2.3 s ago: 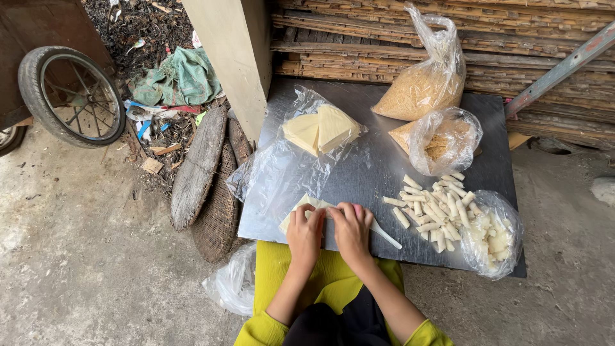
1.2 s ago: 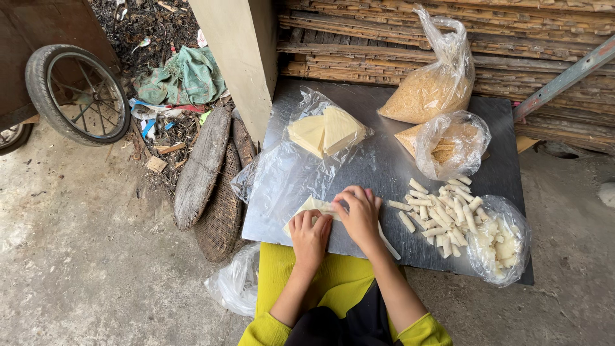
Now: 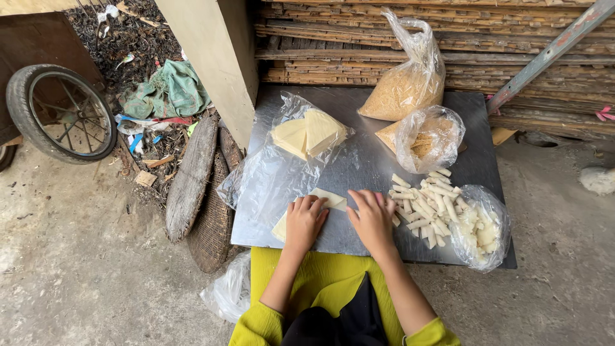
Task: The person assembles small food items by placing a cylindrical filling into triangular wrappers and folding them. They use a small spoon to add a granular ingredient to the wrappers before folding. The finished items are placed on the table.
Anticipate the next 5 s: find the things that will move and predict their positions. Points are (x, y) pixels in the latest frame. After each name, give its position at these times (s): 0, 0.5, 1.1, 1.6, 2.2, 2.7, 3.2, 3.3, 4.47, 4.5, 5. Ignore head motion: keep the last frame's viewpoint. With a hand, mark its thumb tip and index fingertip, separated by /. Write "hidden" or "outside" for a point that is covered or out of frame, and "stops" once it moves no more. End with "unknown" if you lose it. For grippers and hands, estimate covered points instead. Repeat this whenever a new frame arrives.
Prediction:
white plastic soup spoon: (356, 222) (356, 222) (357, 221) (371, 216) (423, 148) (434, 150) (398, 182) (376, 205) (354, 229) (354, 228) (378, 219)
pale triangular wrapper: (330, 199) (330, 175) (341, 207) (341, 207) (341, 207) (341, 207) (341, 207) (341, 207) (341, 207) (341, 207) (369, 227)
left hand: (326, 211)/(325, 199) (324, 176)/(321, 173) (317, 219)/(317, 211) (330, 220)/(328, 212) (340, 222)/(338, 217) (348, 225)/(345, 221) (335, 247)/(333, 242) (328, 242)/(325, 235) (333, 235)/(332, 230) (333, 235)/(332, 230) (335, 237)/(343, 227)
right hand: (348, 209)/(352, 192) (341, 175)/(343, 172) (365, 243)/(376, 228) (383, 227)/(386, 221) (430, 153)/(431, 152) (450, 152)/(446, 154) (419, 190)/(413, 188) (393, 209)/(390, 208) (370, 239)/(366, 229) (370, 239)/(366, 230) (390, 229)/(395, 227)

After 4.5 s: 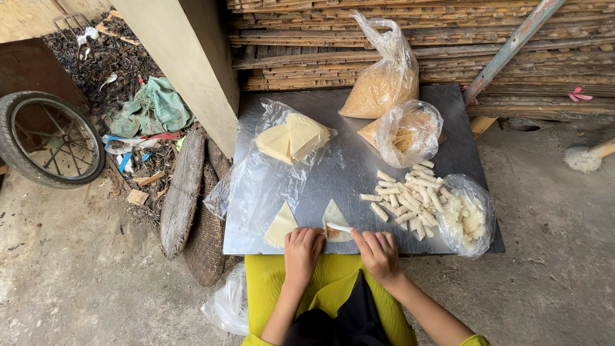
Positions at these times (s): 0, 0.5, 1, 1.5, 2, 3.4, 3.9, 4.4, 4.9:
white plastic soup spoon: (339, 228) (363, 217) stops
pale triangular wrapper: (335, 222) (337, 224) (338, 223) (338, 223) (336, 222) (331, 213) (329, 211) (329, 209) (330, 205)
left hand: (322, 236)/(320, 231) (324, 239)/(330, 227) (325, 242)/(332, 230) (327, 241)/(331, 231) (328, 241)/(331, 232) (327, 225)/(326, 221) (326, 224)/(324, 220) (326, 220)/(325, 215) (327, 213)/(326, 206)
right hand: (359, 237)/(354, 228) (378, 225)/(383, 223) (353, 243)/(361, 236) (346, 242)/(354, 230) (342, 239)/(347, 226) (334, 226)/(335, 217) (332, 226)/(331, 217) (333, 222)/(334, 215) (336, 219)/(333, 209)

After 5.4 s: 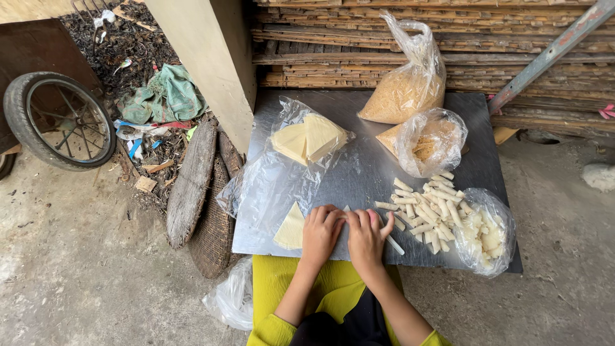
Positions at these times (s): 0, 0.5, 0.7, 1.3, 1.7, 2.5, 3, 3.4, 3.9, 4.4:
pale triangular wrapper: (291, 229) (291, 229) (291, 229) (291, 229) (291, 229) (323, 169) (343, 181) (348, 180) stops
pale triangular wrapper: hidden hidden hidden hidden hidden (296, 230) (296, 230) (292, 224) (330, 161) (341, 189)
left hand: (342, 221)/(341, 213) (343, 223)/(342, 208) (340, 223)/(341, 208) (300, 248)/(299, 236) (295, 247)/(293, 241) (293, 249)/(290, 238) (291, 246)/(289, 242) (286, 237)/(283, 233) (287, 243)/(282, 232) (289, 255)/(287, 249)
right hand: (351, 220)/(350, 212) (353, 222)/(351, 211) (347, 225)/(350, 210) (354, 215)/(349, 202) (449, 201)/(462, 189) (339, 162)/(341, 158) (349, 194)/(349, 192) (298, 242)/(295, 225) (338, 177)/(340, 173) (351, 209)/(350, 205)

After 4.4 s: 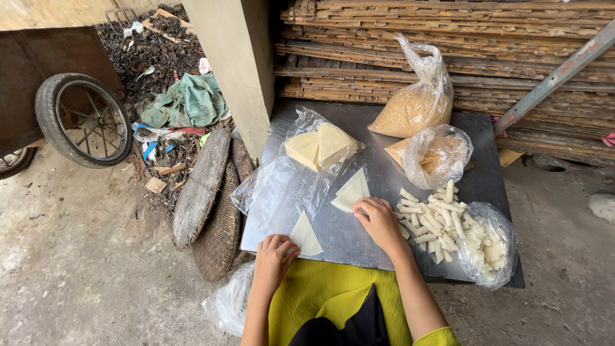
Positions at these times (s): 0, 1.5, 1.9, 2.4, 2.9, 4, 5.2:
pale triangular wrapper: (305, 236) (353, 203) stops
left hand: (296, 253)/(295, 248) (330, 226)/(335, 219) (334, 226)/(337, 220) (334, 223)/(336, 219) (346, 225)/(344, 203) stops
right hand: (358, 214)/(358, 210) (354, 232)/(352, 222) (419, 256)/(420, 241) (495, 295)/(485, 274) (422, 258)/(408, 251) (374, 217)/(354, 194) (379, 190)/(365, 165)

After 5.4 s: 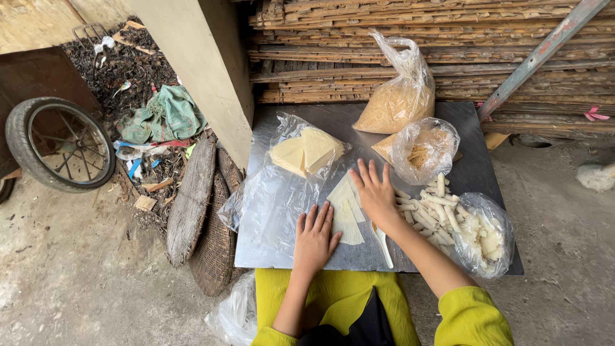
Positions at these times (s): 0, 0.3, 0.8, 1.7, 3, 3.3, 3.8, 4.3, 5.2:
white plastic soup spoon: (382, 241) (382, 241) (382, 241) (379, 228) (427, 157) (432, 166) (356, 229) stops
left hand: (340, 231)/(329, 206) (340, 231)/(330, 205) (339, 232)/(329, 206) (328, 236)/(330, 221) (329, 231)/(329, 223) (327, 234)/(331, 228) (330, 234)/(330, 232) stops
right hand: (364, 190)/(353, 168) (357, 181)/(353, 171) (366, 182)/(348, 171) (396, 238)/(398, 240) (439, 154)/(439, 154) (447, 173)/(449, 172) (370, 234)/(372, 229) (369, 237)/(370, 229) (373, 238)/(374, 231)

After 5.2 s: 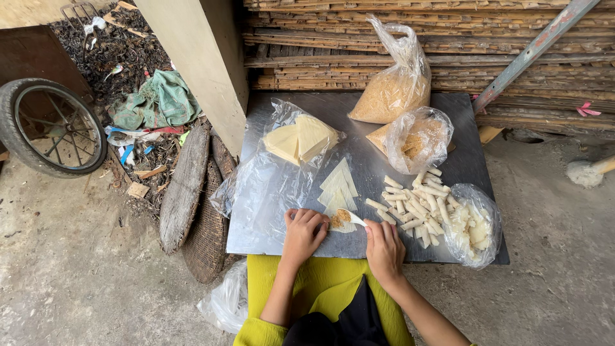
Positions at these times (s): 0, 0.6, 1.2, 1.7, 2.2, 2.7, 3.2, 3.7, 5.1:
white plastic soup spoon: (353, 218) (354, 216) (371, 223) (370, 227) (384, 230) stops
pale triangular wrapper: (340, 217) (340, 217) (342, 216) (341, 216) (341, 217) (339, 215) (335, 215) (326, 228) (327, 224)
left hand: (325, 224)/(325, 222) (325, 225)/(327, 222) (329, 229)/(335, 221) (329, 230)/(334, 222) (328, 229)/(334, 223) (330, 230)/(333, 223) (328, 227)/(327, 225) (318, 234)/(316, 233) (320, 232)/(322, 231)
right hand: (366, 228)/(368, 221) (371, 228)/(372, 222) (385, 238)/(393, 236) (391, 238)/(397, 235) (377, 239)/(386, 232) (345, 230)/(351, 222) (334, 235)/(337, 224) (327, 235)/(328, 231) (327, 237)/(328, 232)

